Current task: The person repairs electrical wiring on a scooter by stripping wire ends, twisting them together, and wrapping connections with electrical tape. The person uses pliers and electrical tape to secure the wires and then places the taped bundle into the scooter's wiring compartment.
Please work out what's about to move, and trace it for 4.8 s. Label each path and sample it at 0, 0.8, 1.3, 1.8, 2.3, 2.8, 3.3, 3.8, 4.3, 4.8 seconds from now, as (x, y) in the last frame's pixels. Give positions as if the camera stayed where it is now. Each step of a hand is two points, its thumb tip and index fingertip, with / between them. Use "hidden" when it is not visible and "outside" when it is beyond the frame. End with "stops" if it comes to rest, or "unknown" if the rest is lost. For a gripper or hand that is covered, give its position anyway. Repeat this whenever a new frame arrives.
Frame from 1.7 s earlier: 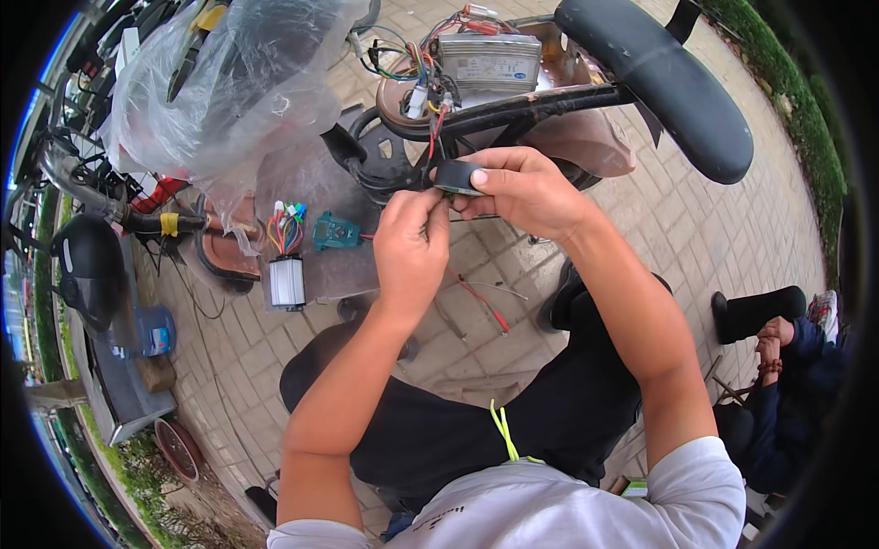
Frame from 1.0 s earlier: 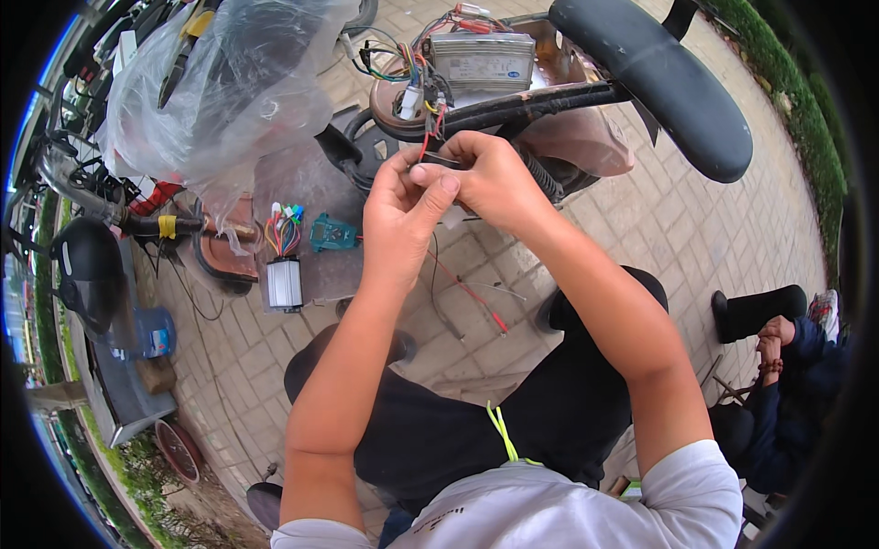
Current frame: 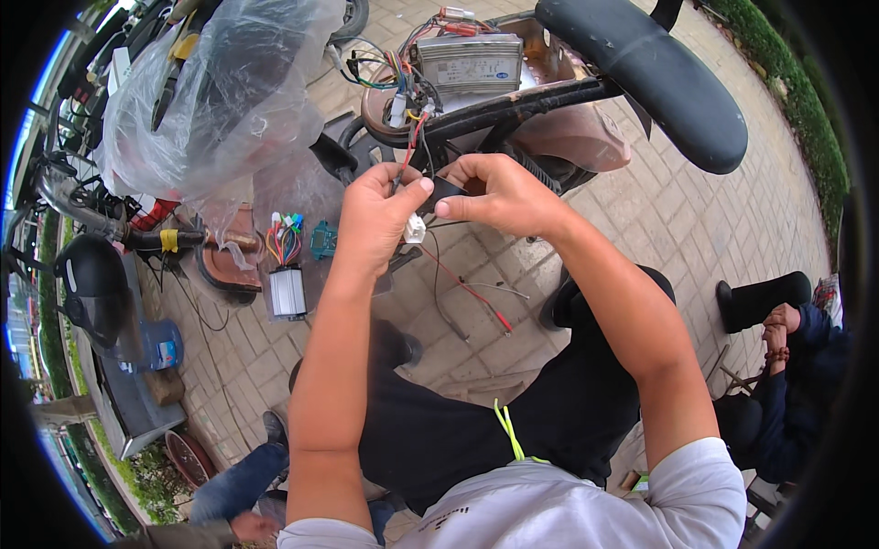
black electrical tape roll: (442, 196) (414, 185) (420, 193) (445, 190) (419, 180) (424, 192) (434, 208) (435, 177) (460, 182) (451, 191)
wire bundle with white connector: (413, 150) (406, 146) (407, 145) (410, 146) (409, 138) (408, 144) (406, 153) (410, 138) (426, 135) (427, 143)
left hand: (427, 180)/(420, 175) (383, 174)/(400, 160) (412, 171)/(404, 158) (427, 176)/(428, 173) (406, 165)/(410, 159) (404, 166)/(418, 180) (421, 195)/(414, 183) (423, 157)/(417, 151) (445, 165)/(446, 168) (445, 169)/(446, 178)
right hand: (437, 212)/(451, 201) (413, 171)/(421, 179) (408, 156)/(439, 167) (449, 198)/(455, 199) (411, 164)/(424, 179) (430, 201)/(428, 182) (453, 203)/(425, 190) (432, 154)/(434, 163) (454, 194)/(466, 183) (443, 197)/(456, 178)

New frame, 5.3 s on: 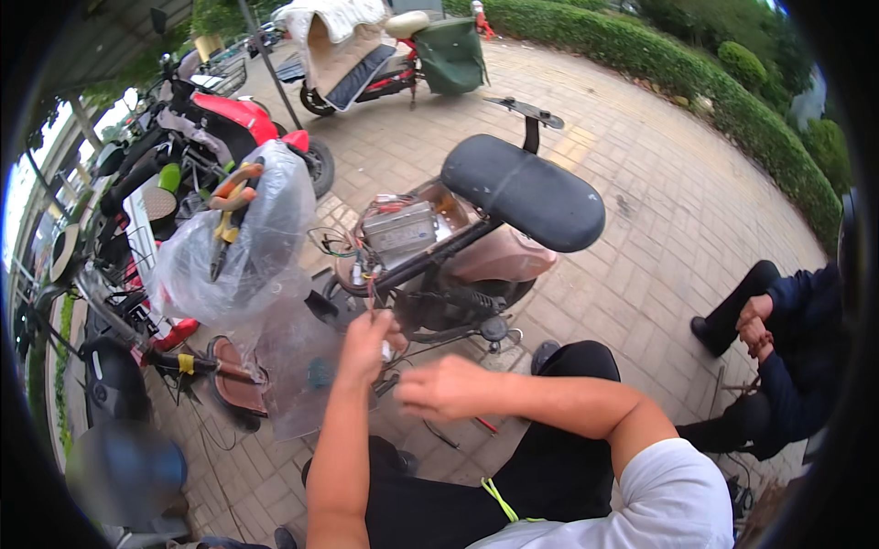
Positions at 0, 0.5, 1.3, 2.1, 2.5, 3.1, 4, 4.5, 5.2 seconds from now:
wire bundle with white connector: (371, 298) (379, 297) (379, 305) (367, 265) (367, 269) (376, 281) (377, 279) (374, 277) (381, 283)
left hand: (388, 311)/(391, 319) (387, 313)/(387, 320) (391, 334)/(390, 321) (377, 270)/(361, 264) (375, 273)/(362, 266) (387, 309)/(384, 298) (378, 292)/(381, 294) (374, 291)/(369, 292) (388, 302)/(383, 296)
right hand: (407, 410)/(413, 398) (494, 176)/(492, 149) (407, 341)/(409, 338) (382, 294)/(388, 282) (392, 316)/(385, 301) (382, 284)/(382, 290) (387, 283)/(386, 286) (391, 303)/(378, 294) (402, 295)/(398, 290)

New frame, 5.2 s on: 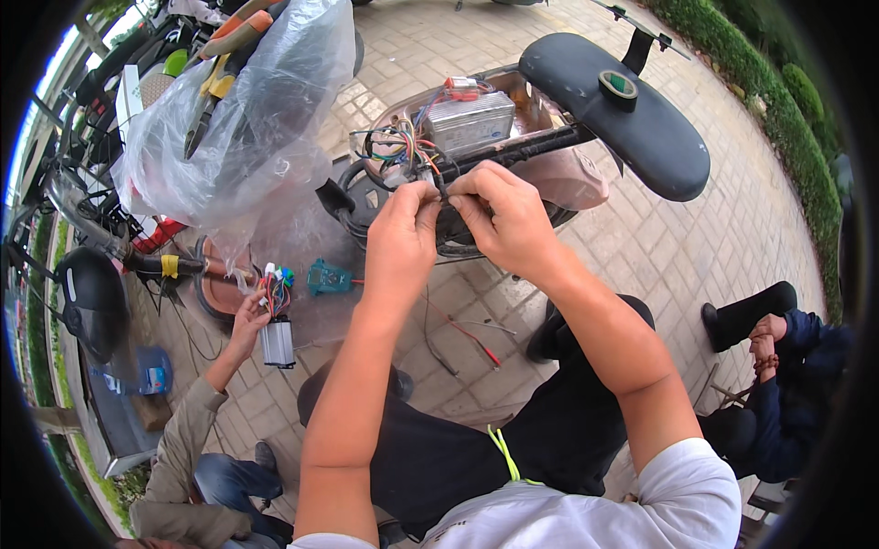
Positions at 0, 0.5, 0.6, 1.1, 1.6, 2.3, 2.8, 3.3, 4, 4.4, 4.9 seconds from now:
wire bundle with white connector: (431, 176) (418, 168) (415, 168) hidden hidden (421, 169) (425, 170) (424, 172) (433, 183) (434, 188) (425, 182)
left hand: (433, 203)/(428, 194) (428, 194)/(431, 194) (420, 190)/(425, 194) (410, 198)/(410, 182) (421, 202)/(416, 187) (430, 196)/(426, 185) (416, 178)/(417, 188) (426, 190)/(435, 187) (428, 204)/(419, 192) (436, 220)/(428, 197) (424, 206)/(425, 198)
right hand: (459, 197)/(456, 188) (430, 176)/(432, 180) (423, 170)/(423, 182) (426, 209)/(415, 188) (446, 202)/(450, 193) (451, 166)/(448, 175) (438, 167)/(443, 182) (435, 197)/(428, 177) (464, 208)/(474, 203) (458, 222)/(462, 226) (438, 205)/(443, 195)

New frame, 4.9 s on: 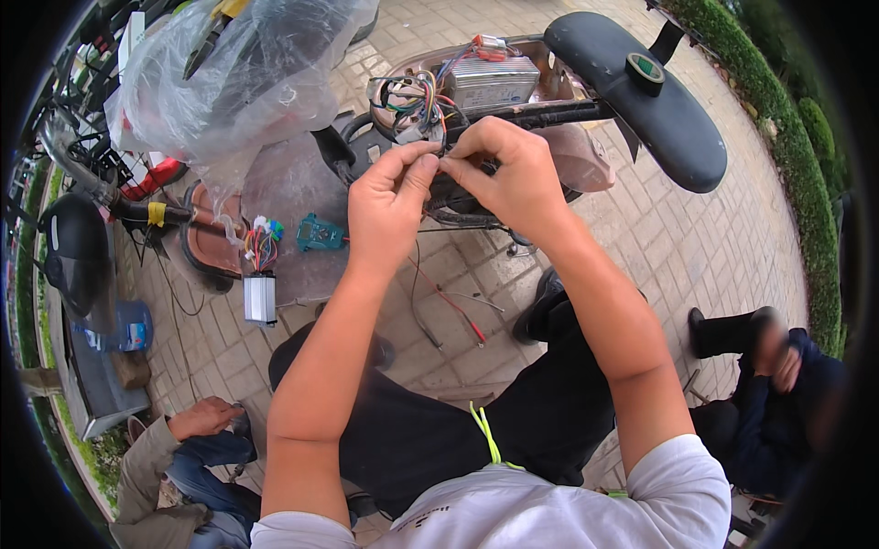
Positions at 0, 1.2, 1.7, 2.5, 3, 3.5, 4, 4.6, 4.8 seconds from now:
left hand: (431, 161)/(433, 153) (433, 139)/(427, 142) (437, 155)/(434, 146) (438, 151)/(441, 140) (432, 157)/(438, 143) (436, 159)/(421, 137) (425, 152)/(426, 132) (443, 154)/(439, 151) (432, 153)/(432, 146)
right hand: (448, 161)/(453, 151) (438, 149)/(435, 149) (468, 147)/(465, 156) (445, 130)/(452, 134) (457, 106)/(469, 127) (445, 145)/(433, 145) (459, 150)/(448, 152) (451, 144)/(440, 143) (439, 164)/(429, 157)

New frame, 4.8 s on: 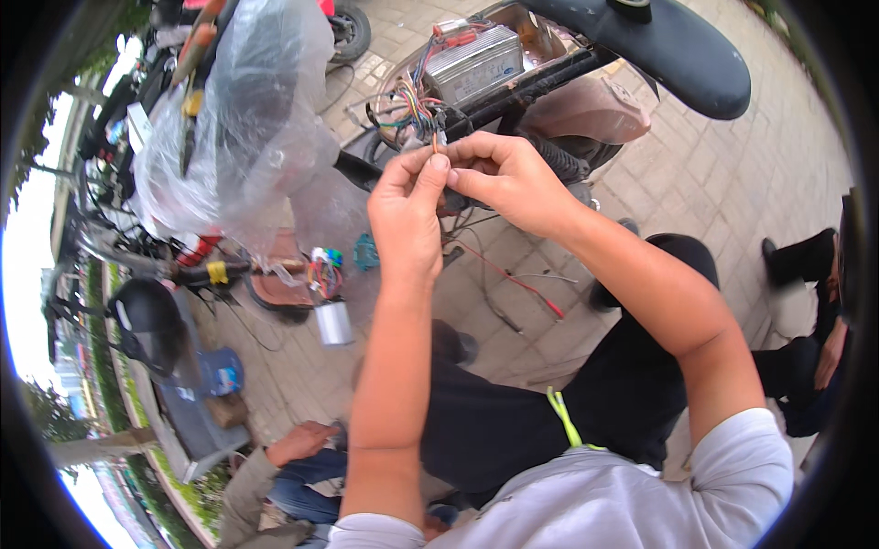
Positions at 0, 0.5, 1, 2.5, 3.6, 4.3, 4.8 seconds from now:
left hand: (438, 157)/(438, 149) (427, 155)/(424, 154) (413, 150)/(429, 144) (431, 150)/(435, 126) (419, 132)/(431, 139) (419, 127)/(422, 139) (420, 141)/(427, 126)
right hand: (448, 166)/(439, 160) (438, 172)/(451, 166) (446, 169)/(448, 162) (449, 147)/(441, 140) (443, 167)/(440, 163) (437, 149)/(441, 166) (428, 127)/(431, 161)

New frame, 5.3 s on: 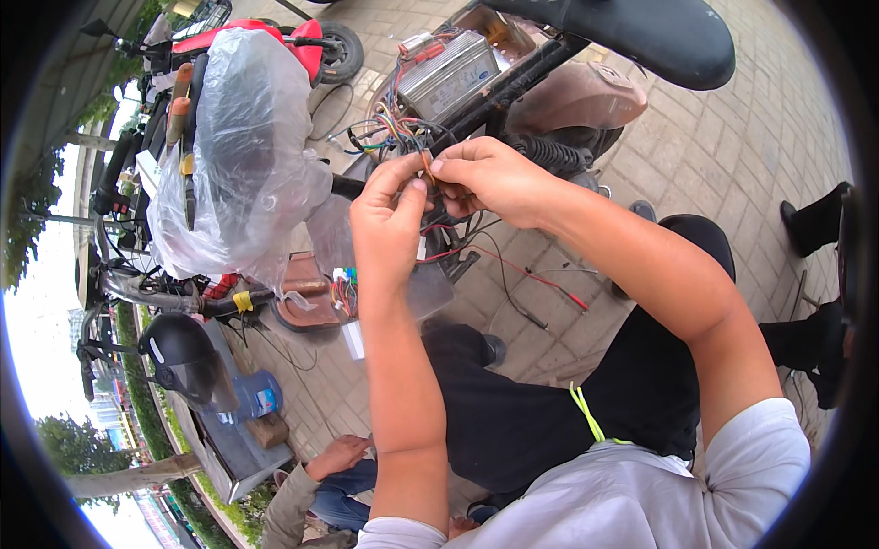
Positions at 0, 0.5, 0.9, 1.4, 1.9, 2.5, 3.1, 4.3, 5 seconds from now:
left hand: (421, 178)/(422, 154) (426, 194)/(427, 197) (389, 169)/(408, 167) (400, 142)/(412, 148) (393, 148)/(408, 148) (413, 176)/(412, 173) (406, 167)/(406, 161) (409, 168)/(410, 163) (370, 160)/(386, 169)
right hand: (424, 164)/(435, 190) (440, 185)/(439, 175) (435, 178)/(436, 176) (414, 185)/(423, 185) (421, 181)/(431, 190) (431, 173)/(434, 190) (432, 165)/(426, 149) (433, 171)/(430, 164) (435, 174)/(436, 165)

